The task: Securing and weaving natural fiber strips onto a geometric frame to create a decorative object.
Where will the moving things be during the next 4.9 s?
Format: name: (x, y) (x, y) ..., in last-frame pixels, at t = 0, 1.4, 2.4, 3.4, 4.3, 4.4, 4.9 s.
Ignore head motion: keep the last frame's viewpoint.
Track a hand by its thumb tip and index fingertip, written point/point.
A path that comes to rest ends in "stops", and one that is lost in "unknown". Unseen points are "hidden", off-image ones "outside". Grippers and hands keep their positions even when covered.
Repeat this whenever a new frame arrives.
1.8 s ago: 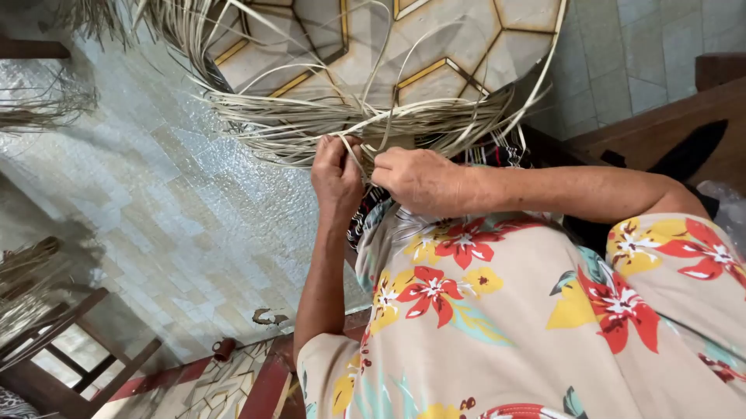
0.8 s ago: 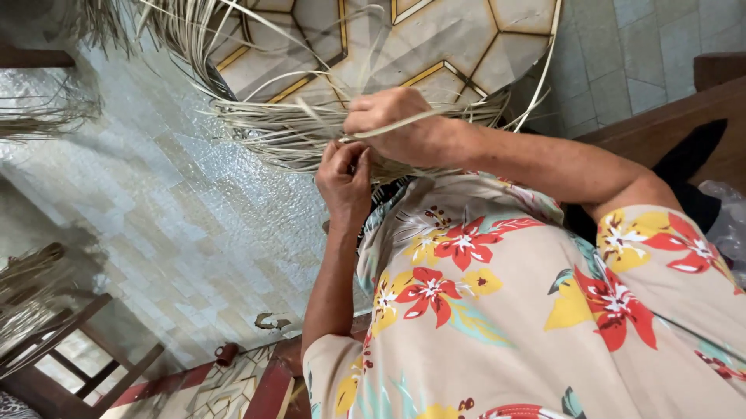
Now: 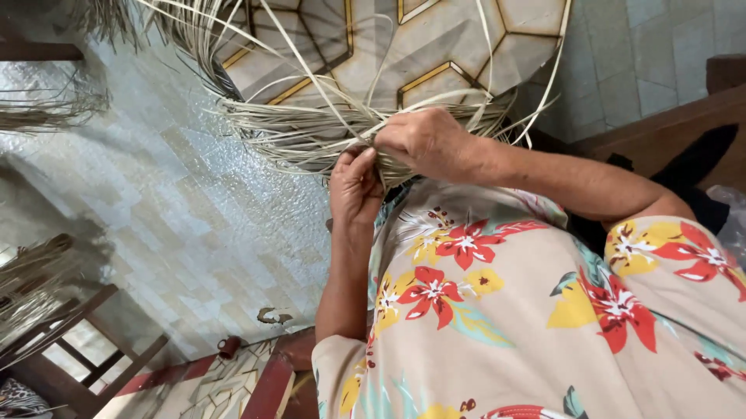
left hand: (375, 148)/(365, 149) (364, 135)/(363, 134) (358, 135)/(360, 134) (364, 134)/(366, 142) (293, 145)/(288, 141) (262, 164)/(272, 165) (353, 227)/(395, 214)
right hand: (377, 143)/(380, 146) (360, 147)/(351, 146) (386, 141)/(388, 142) (533, 6)/outside (425, 190)/(383, 115) (427, 185)/(392, 105) (431, 169)/(422, 133)

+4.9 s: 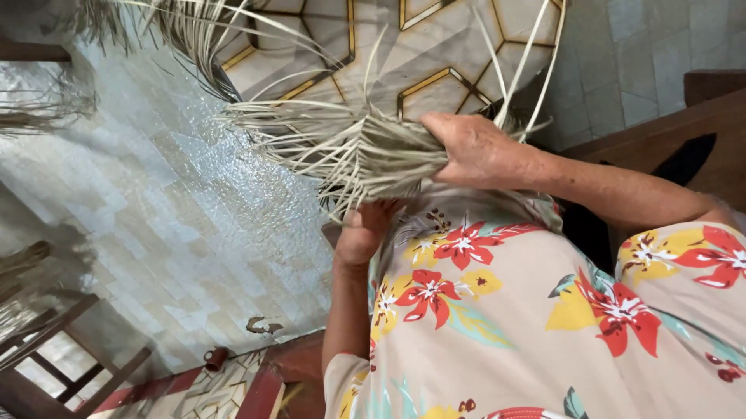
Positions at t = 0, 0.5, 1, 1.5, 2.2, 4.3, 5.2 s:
partly woven bundle of pale fiber strips: (373, 149) (379, 152) (387, 95) (380, 95) stops
left hand: (353, 232)/(394, 220) (225, 104)/(210, 50) (284, 85)/(268, 83) (361, 135)/(364, 143) (336, 125)/(331, 115) (339, 137)/(337, 135) (370, 175)/(396, 135)
right hand: (429, 176)/(420, 141) (423, 207)/(417, 186) (410, 168)/(408, 176) (401, 172)/(411, 181) (409, 175)/(431, 185) unknown

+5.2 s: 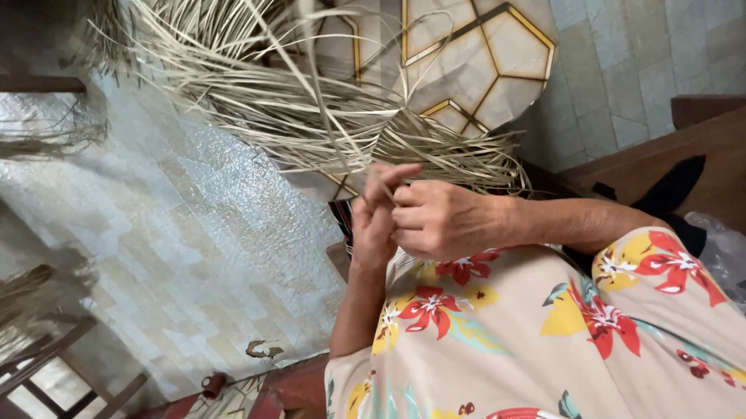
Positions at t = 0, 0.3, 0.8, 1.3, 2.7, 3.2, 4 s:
partly woven bundle of pale fiber strips: (387, 130) (387, 130) (387, 130) (387, 130) (382, 153) (379, 151) (369, 153)
single long pale fiber strip: (350, 145) (353, 170) (365, 160) (403, 118) (379, 134) (369, 135) (373, 127)
left hand: (382, 208)/(405, 170) (234, 140)/(253, 136) (180, 136)/(197, 136) (144, 156)/(77, 206) (370, 193)/(375, 195) (366, 179)/(362, 176) (361, 183)/(366, 187)
right hand: (396, 235)/(409, 234) (455, 187)/(447, 186) (571, 197)/(556, 193) (650, 117)/(629, 117) (414, 128)/(429, 119) (403, 180)/(404, 164) (356, 175)/(367, 178)

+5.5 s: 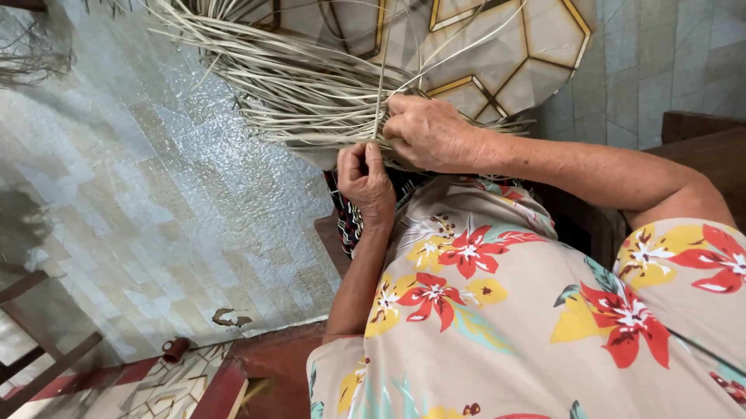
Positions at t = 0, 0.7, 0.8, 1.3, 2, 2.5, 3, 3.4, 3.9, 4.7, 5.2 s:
partly woven bundle of pale fiber strips: (379, 114) (379, 118) (377, 118) (372, 116) (371, 119) (369, 119) (370, 119) (376, 105) (378, 104) (386, 104) (403, 108)
single long pale fiber strip: (380, 91) (384, 91) (384, 92) (376, 74) (379, 55) (381, 61) (372, 73) (378, 72) hidden hidden hidden
left hand: (368, 142)/(371, 148) (370, 141)/(374, 150) (370, 141)/(374, 149) (367, 140)/(368, 147) (375, 135)/(376, 150) (373, 137)/(377, 137) (367, 132)/(371, 156) (372, 126)/(378, 133) (376, 122)/(379, 144) (371, 113)/(379, 124) (395, 116)/(391, 122)
right hand: (395, 144)/(399, 140) (388, 144)/(395, 139) (389, 143)/(397, 139) (371, 130)/(358, 144) (376, 116)/(380, 121) (374, 124)/(378, 132) (387, 146)/(383, 143) (388, 121)/(404, 118) (382, 118)/(368, 124) (395, 120)/(411, 121) unknown

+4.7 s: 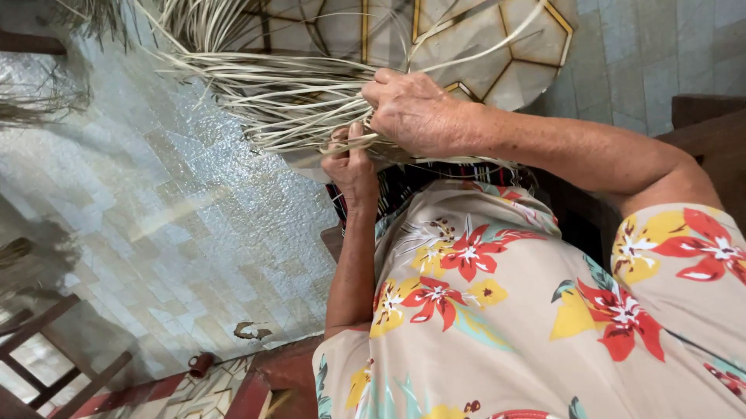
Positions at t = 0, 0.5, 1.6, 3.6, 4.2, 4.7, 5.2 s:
partly woven bundle of pale fiber strips: (371, 116) (388, 119) (387, 115) (383, 127) stops
single long pale fiber strip: hidden hidden hidden (376, 129) (353, 130) (362, 152) (383, 134)
left hand: (357, 126)/(366, 136) (381, 127)/(378, 133) (370, 155)/(367, 156) (206, 128)/(208, 135) (241, 141)/(176, 153) (363, 158)/(363, 151) (370, 204)/(370, 215)

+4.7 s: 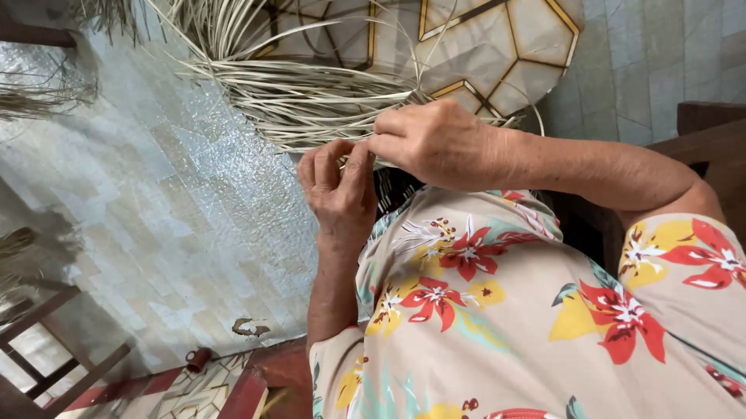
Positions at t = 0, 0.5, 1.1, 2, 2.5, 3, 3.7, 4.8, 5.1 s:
partly woven bundle of pale fiber strips: (387, 114) (387, 114) (386, 125) (374, 121) (369, 122) (368, 123) (373, 123) (393, 111) (378, 111)
single long pale fiber strip: (367, 142) (388, 126) (383, 108) (377, 80) hidden hidden hidden (382, 78) hidden
left hand: (368, 148)/(368, 141) (373, 196)/(373, 207) (376, 157)/(378, 152) (369, 147)/(374, 155) (366, 142)/(367, 167) (369, 142)/(366, 144) (375, 138)/(380, 134) (383, 130)/(385, 135) (379, 132)/(382, 133)
right hand: (377, 145)/(388, 149) (419, 16)/(423, 16) (389, 161)/(404, 129) (380, 146)/(383, 130) (374, 147)/(379, 142) (367, 131)/(372, 136) (381, 145)/(376, 153) (487, 94)/(497, 50) (381, 109)/(384, 106)

